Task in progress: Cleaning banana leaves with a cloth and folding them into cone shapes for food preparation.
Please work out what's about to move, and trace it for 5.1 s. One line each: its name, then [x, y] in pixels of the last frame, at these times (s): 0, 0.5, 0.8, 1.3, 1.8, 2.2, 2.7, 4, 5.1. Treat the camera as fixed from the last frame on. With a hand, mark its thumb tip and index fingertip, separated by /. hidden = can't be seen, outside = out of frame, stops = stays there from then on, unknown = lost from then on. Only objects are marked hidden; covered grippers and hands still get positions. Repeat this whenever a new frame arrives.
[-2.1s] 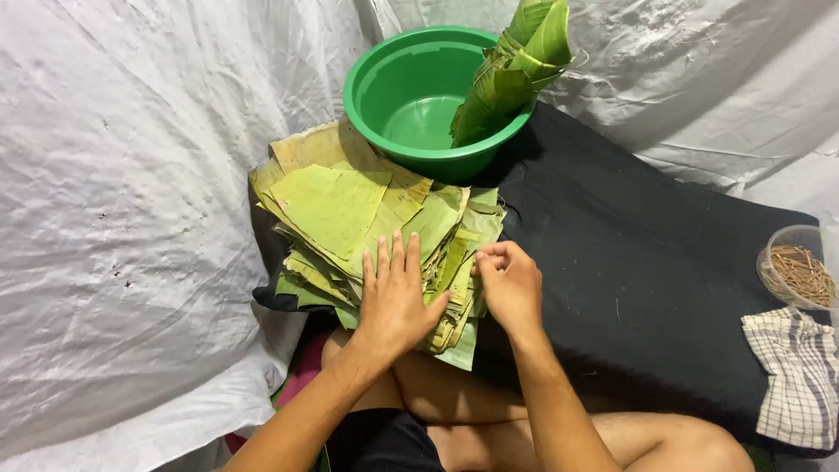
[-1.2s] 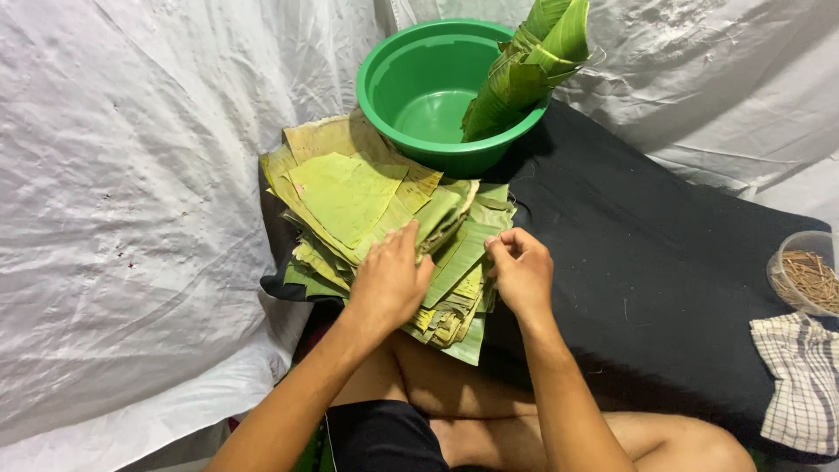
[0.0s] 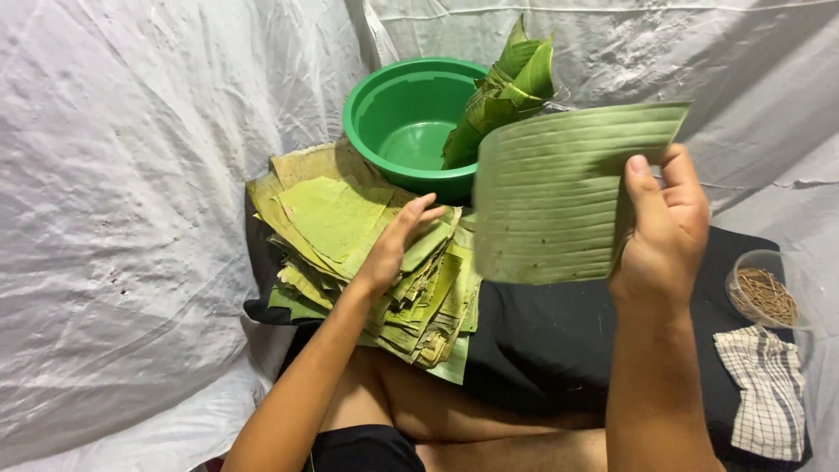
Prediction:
banana leaf piece with small holes: [564, 197] [471, 243] [536, 255] [632, 306] [617, 321] [619, 319] [608, 319] stops
white checked cloth: [766, 389] [766, 389] [766, 389] [766, 389] [766, 389] [766, 389] [750, 364] [531, 262] [612, 281]
left hand: [414, 207]/[436, 195] [383, 214]/[388, 213] [446, 214]/[451, 222] [548, 253]/[536, 264] [540, 282]/[526, 263] [527, 297]/[526, 281] [528, 315]/[531, 284] [527, 322]/[527, 290] [527, 322]/[526, 288]
right hand: [637, 164]/[633, 154] [559, 217]/[555, 218] [629, 243]/[622, 245] [704, 302]/[710, 312] [666, 314]/[717, 316] [699, 329]/[717, 336] [741, 386]/[747, 365] [537, 292]/[523, 266] [616, 314]/[604, 282]

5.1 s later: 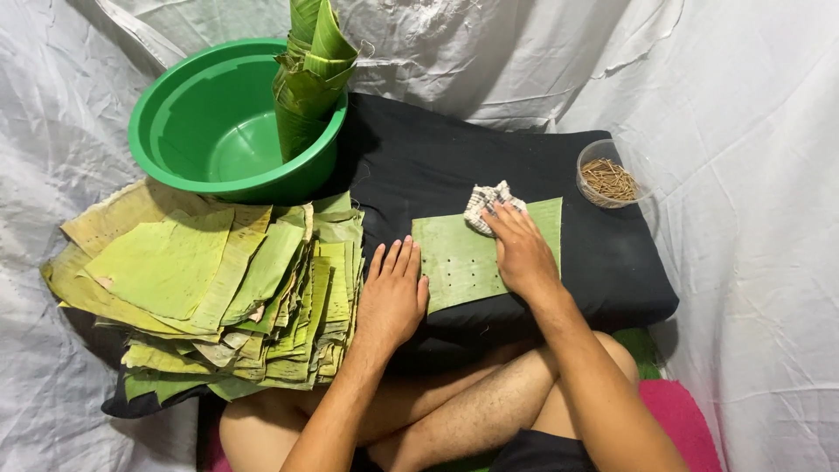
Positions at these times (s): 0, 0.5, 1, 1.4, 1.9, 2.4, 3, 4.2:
white checked cloth: [492, 208] [535, 202] [497, 191] [409, 240] [447, 238] [492, 231] [542, 221] [416, 254]
right hand: [501, 238]/[482, 214] [536, 230]/[528, 208] [508, 214]/[496, 192] [422, 269]/[406, 243] [458, 268]/[442, 245] [501, 262]/[487, 237] [553, 250]/[539, 227] [431, 288]/[416, 258]

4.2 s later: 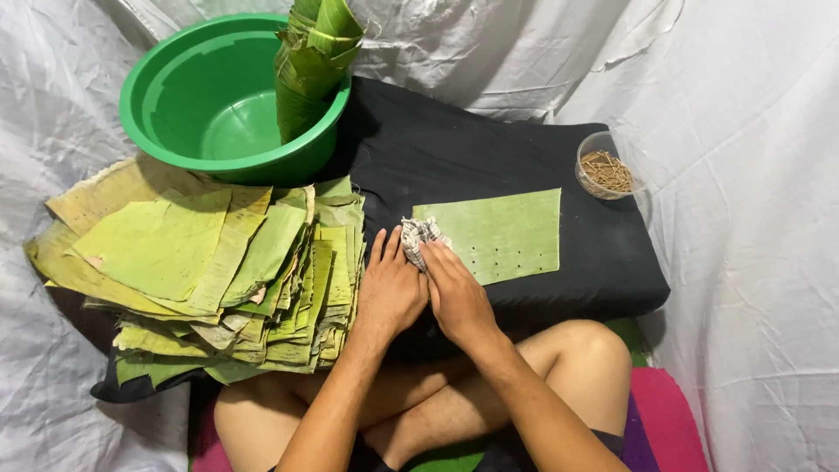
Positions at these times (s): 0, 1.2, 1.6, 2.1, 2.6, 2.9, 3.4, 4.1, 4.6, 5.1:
white checked cloth: [421, 240] [540, 227] [559, 225] [564, 208] [442, 259] [453, 259] [493, 255] [565, 244] [625, 228] [672, 242]
left hand: [420, 275]/[417, 245] [424, 275]/[418, 235] [425, 274]/[419, 236] [425, 273]/[421, 235] [421, 278]/[419, 233] [422, 275]/[419, 234] [426, 276]/[422, 235] [428, 277]/[423, 237] [429, 280]/[424, 238] [447, 298]/[449, 257]
right hand: [433, 276]/[419, 245] [540, 258]/[528, 231] [558, 255]/[546, 231] [568, 240]/[564, 214] [443, 297]/[435, 270] [457, 299]/[444, 271] [492, 292]/[481, 263] [555, 281]/[548, 255] [607, 258]/[606, 235] [577, 248]/[562, 241]

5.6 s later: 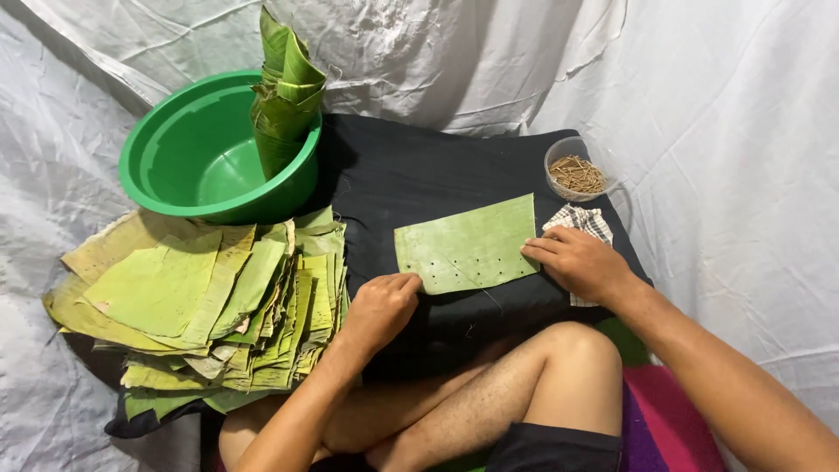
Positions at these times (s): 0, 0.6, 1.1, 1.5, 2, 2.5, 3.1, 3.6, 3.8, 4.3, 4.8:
banana leaf piece with small holes: [468, 246] [465, 244] [461, 247] [461, 255] [442, 259] stops
white checked cloth: [582, 228] [582, 228] [582, 228] [582, 228] [553, 237] [500, 210] [367, 230] [425, 215] [464, 210] [446, 202] [386, 244]
left hand: [412, 291]/[418, 282] [387, 240]/[395, 229] [392, 232]/[387, 230] [399, 249]/[382, 213] [388, 284]/[377, 244] [393, 285]/[385, 252] stops
right hand: [544, 258]/[528, 249] [546, 249]/[543, 238] [517, 218]/[519, 204] [518, 225]/[528, 213] [559, 255]/[563, 229] [540, 232]/[539, 210] [399, 258]/[383, 235] [460, 242]/[443, 220] [495, 235]/[482, 212] [489, 227]/[471, 204] [423, 265]/[401, 245]

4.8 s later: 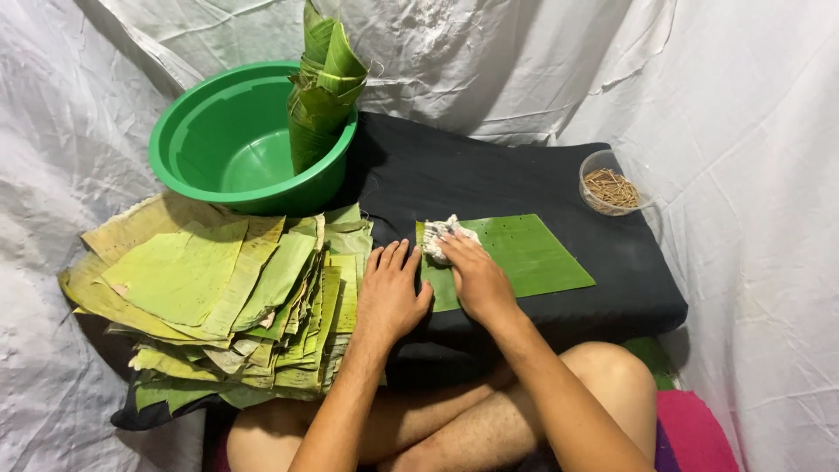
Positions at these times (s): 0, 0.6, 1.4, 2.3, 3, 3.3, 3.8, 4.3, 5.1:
white checked cloth: [446, 239] [548, 228] [504, 214] [492, 240] [554, 233] [558, 213] [429, 256] [481, 248] [578, 233]
right hand: [457, 265]/[437, 243] [553, 252]/[539, 233] [510, 241]/[495, 219] [498, 270]/[486, 246] [560, 256]/[552, 234] [572, 234]/[568, 217] [433, 290]/[426, 264] [482, 289]/[475, 263] [570, 272]/[566, 249]

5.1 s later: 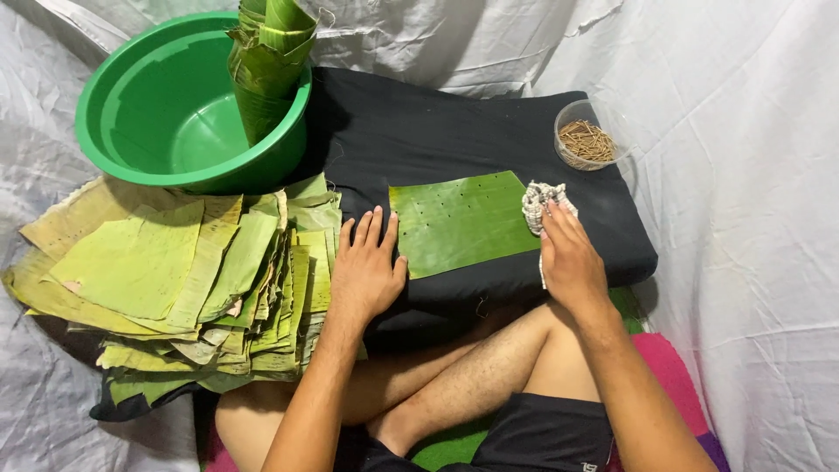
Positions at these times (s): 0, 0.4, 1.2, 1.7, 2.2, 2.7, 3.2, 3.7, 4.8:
banana leaf piece with small holes: [465, 223] [465, 223] [465, 223] [468, 223] [469, 225] [454, 154] [423, 217] [440, 229] [449, 211]
white checked cloth: [545, 208] [579, 191] [634, 217] stops
left hand: [402, 261]/[392, 219] [402, 261]/[391, 220] [415, 272]/[418, 226] [418, 277]/[423, 252] [414, 277]/[419, 248] [385, 173]/[447, 186] [419, 231]/[424, 227] [409, 252]/[411, 221] [405, 241]/[410, 218]
right hand: [546, 237]/[541, 213] [591, 213]/[575, 191] [570, 232]/[563, 220] [558, 240]/[558, 231] [549, 242]/[550, 233] [525, 191]/[522, 193] [478, 256]/[458, 243] [467, 296]/[452, 282] [466, 245]/[468, 229]

